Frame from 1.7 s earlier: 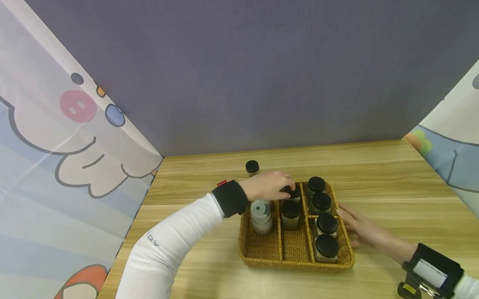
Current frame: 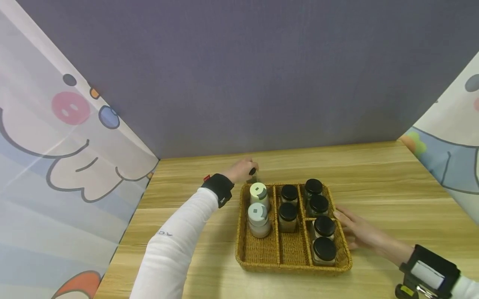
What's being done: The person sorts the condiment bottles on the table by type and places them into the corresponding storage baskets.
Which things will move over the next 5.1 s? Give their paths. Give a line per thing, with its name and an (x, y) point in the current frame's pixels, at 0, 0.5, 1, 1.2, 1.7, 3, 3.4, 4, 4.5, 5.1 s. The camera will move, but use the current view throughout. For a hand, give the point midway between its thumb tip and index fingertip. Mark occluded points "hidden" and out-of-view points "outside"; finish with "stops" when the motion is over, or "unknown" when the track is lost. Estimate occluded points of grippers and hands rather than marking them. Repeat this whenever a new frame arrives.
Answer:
small glass spice jar with black lid: (252, 176) (253, 176) (251, 176) (250, 175) (249, 169) (275, 174) (280, 184) (288, 203) (292, 217) (298, 232)
left hand: (255, 177) (256, 179) (253, 179) (252, 177) (252, 169) (282, 174) (289, 184) (298, 203) (303, 220) (308, 235)

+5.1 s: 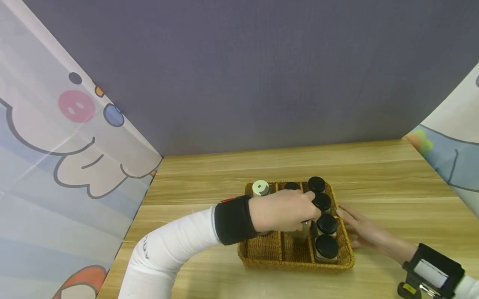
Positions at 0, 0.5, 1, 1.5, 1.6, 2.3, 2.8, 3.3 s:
small glass spice jar with black lid: (300, 230) (300, 237) (298, 243) (298, 245) (298, 244) (298, 246) (298, 246) hidden
left hand: (311, 232) (309, 240) (307, 247) (307, 248) (306, 249) (305, 250) (303, 251) (302, 248)

